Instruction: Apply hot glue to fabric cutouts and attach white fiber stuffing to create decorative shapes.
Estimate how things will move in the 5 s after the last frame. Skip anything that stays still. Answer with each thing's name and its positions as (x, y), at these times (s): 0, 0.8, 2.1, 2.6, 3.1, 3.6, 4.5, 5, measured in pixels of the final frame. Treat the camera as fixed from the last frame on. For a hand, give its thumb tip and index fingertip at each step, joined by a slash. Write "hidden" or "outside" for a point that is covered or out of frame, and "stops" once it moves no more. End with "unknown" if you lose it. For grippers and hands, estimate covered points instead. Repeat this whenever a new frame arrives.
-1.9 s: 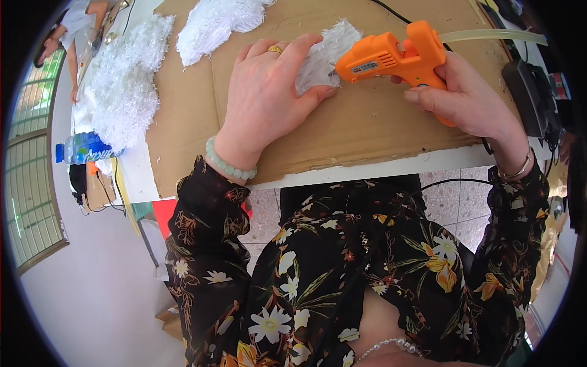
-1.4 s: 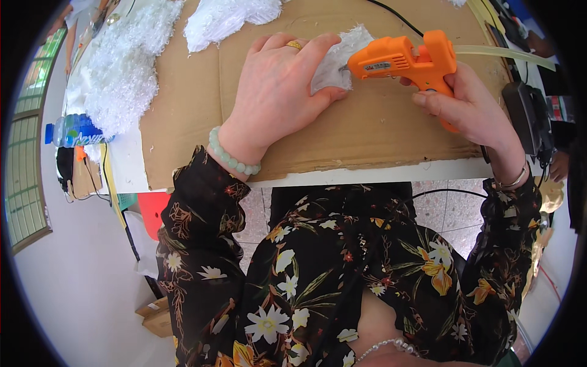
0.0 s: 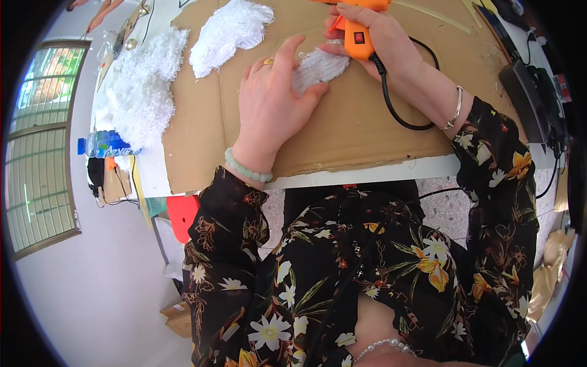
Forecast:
orange hot glue gun: (359, 17) (349, 26) (351, 25) (352, 23) (364, 10) (405, 5) (396, 43) (410, 63)
white fuzzy fabric cutout: (314, 70) (298, 78) (294, 72) (296, 67) (298, 67) (317, 63) (304, 101) (306, 113)
left hand: (321, 89)/(303, 41) (338, 163)/(339, 123) (298, 146)/(278, 108) (316, 150)/(295, 100) (263, 89)/(250, 55) (312, 58)/(321, 32) (308, 82)/(316, 42) (297, 75)/(298, 29)
right hand: (339, 4)/(330, 14) (331, 12)/(326, 24) (332, 11)/(326, 26) (338, 15)/(326, 24) (351, 3)/(333, 9) outside (394, 73)/(381, 54) (417, 108)/(402, 74)

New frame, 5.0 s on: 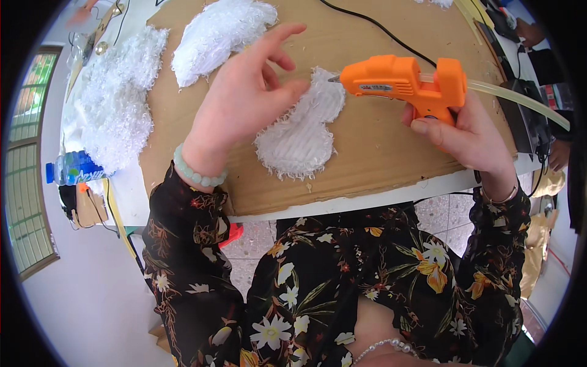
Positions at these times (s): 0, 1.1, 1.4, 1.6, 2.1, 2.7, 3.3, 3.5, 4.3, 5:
orange hot glue gun: (415, 84) (406, 79) (402, 77) (405, 78) (406, 74) (419, 83) (424, 91) (418, 95) (411, 98) (434, 37)
white fuzzy fabric cutout: (305, 128) (318, 130) (316, 131) (314, 132) (314, 133) (313, 131) (319, 128) (314, 130) (315, 129) (300, 119)
left hand: (295, 86)/(298, 35) (321, 94)/(315, 78) (320, 91)/(322, 62) (318, 93)/(322, 60) (324, 92)/(330, 59) (317, 92)/(319, 62) (319, 91)/(322, 65) (318, 88)/(321, 60) (314, 89)/(321, 63) (290, 58)/(301, 47)
right hand: (419, 129)/(405, 93) (408, 117)/(400, 90) (407, 117)/(399, 93) (411, 118)/(403, 92) (412, 115)/(404, 85) (428, 122)/(420, 97) (434, 132)/(426, 104) (429, 137)/(421, 109) (424, 139)/(412, 108) (440, 45)/(404, 33)

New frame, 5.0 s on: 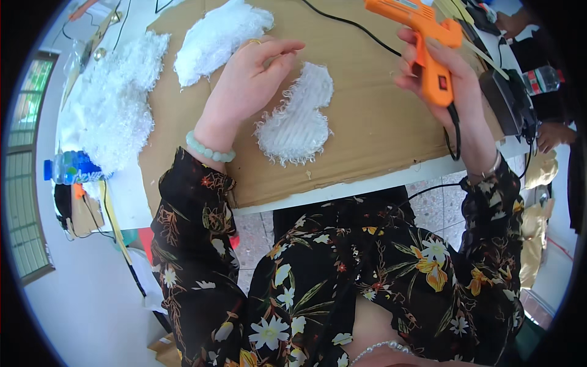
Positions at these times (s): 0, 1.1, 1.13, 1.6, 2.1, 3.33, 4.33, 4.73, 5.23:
orange hot glue gun: (426, 33) (398, 41) (399, 41) (398, 45) (392, 44) (394, 48) (400, 35) (403, 18) (407, 27)
white fuzzy fabric cutout: (298, 117) (297, 129) (298, 129) (297, 129) (298, 129) (287, 143) (284, 119) (246, 105) (248, 102)
left hand: (288, 58)/(299, 48) (293, 102)/(311, 91) (291, 100)/(311, 91) (286, 85)/(319, 74) (288, 86)/(322, 73) (286, 96)/(328, 89) (300, 170)/(287, 136) (235, 140)/(233, 108) (256, 132)/(252, 115)
right hand: (431, 40)/(397, 32) (395, 44)/(371, 43) (395, 45)/(370, 43) (393, 47)/(368, 44) (386, 41)/(366, 41) (387, 41)/(369, 43) (393, 40)/(367, 32) (389, 16)/(371, 11) (400, 27)/(377, 20)

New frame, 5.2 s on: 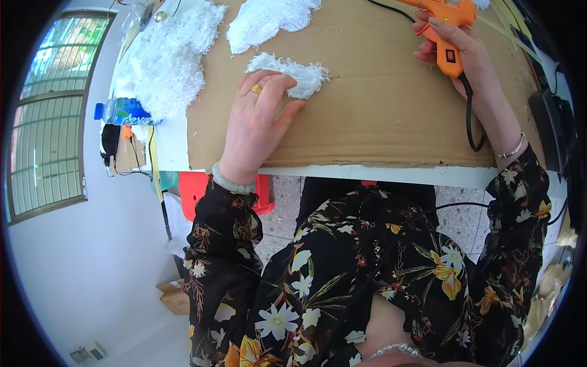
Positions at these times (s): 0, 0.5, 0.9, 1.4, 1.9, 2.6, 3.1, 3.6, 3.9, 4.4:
orange hot glue gun: (445, 20) (383, 40) (322, 26) (326, 29) (330, 31) (335, 33) (333, 30) (344, 32) (341, 33) (339, 33)
left hand: (295, 103)/(291, 84) (293, 112)/(303, 103) (297, 113)/(306, 110) (294, 113)/(307, 109) (294, 92)/(297, 75) (311, 106)/(311, 92) (306, 86)/(305, 81) (306, 84)/(301, 68) (303, 81)/(301, 64) (303, 158)/(294, 116)
right hand: (436, 18)/(418, 14) (354, 10)/(342, 17) (306, 39)/(296, 44) (309, 33)/(297, 42) (312, 37)/(301, 43) (318, 37)/(311, 47) (316, 35)/(308, 42) (323, 40)/(312, 43) (324, 41)/(314, 46) (322, 39)/(314, 48)

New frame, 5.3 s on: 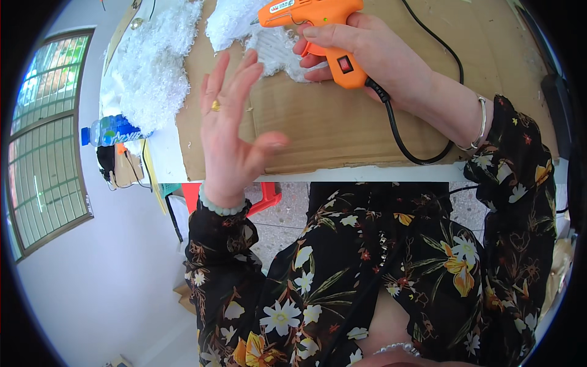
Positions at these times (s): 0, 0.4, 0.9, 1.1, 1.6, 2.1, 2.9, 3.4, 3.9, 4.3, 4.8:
orange hot glue gun: (325, 17) (326, 16) (319, 17) (319, 18) (325, 14) (324, 11) outside outside outside outside outside
white fuzzy fabric cutout: (281, 55) (281, 56) (279, 53) (278, 54) (277, 52) (281, 54) (266, 51) stops
left hand: (300, 133)/(267, 68) (281, 106)/(257, 70) (306, 109)/(277, 64) (294, 98)/(264, 49) (297, 115)/(270, 76) (303, 107)/(277, 67) (235, 43)/(236, 28) outside outside (224, 13)/outside (254, 87)/(231, 65)
right hand: (307, 26)/(295, 38) (307, 28)/(298, 39) (302, 31)/(292, 37) (302, 33)/(292, 40) (309, 23)/(297, 30) (308, 22)/(296, 31) outside outside (300, 3)/outside (303, 11)/outside (300, 45)/outside

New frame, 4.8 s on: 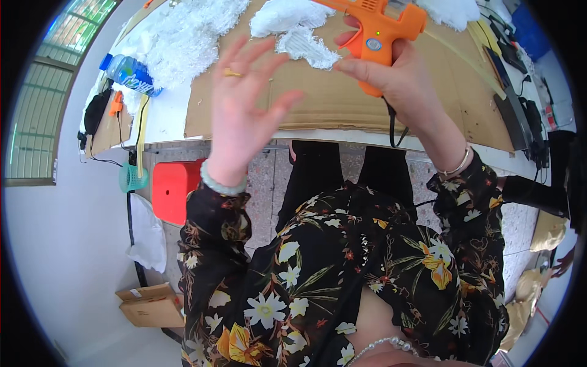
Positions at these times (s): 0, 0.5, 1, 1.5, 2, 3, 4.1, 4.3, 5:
orange hot glue gun: (376, 26) (376, 32) (481, 63) (491, 87) (484, 96) (477, 104) (474, 103) stops
white fuzzy fabric cutout: (306, 48) (306, 48) (306, 48) (306, 48) (306, 48) (312, 43) (328, 44) (319, 39) (313, 49)
left hand: (290, 85)/(284, 59) (251, 131)/(251, 116) (202, 149)/(201, 131) (245, 95)/(247, 89) (211, 181)/(210, 177) (304, 94)/(293, 63) (322, 90)/(319, 60) (320, 103)/(319, 68) (311, 80)/(310, 59)
right hand: (345, 65)/(348, 26) (355, 70)/(350, 37) (459, 81)/(462, 57) (470, 95)/(474, 76) (468, 107)/(467, 86) (462, 113)/(461, 95) stops

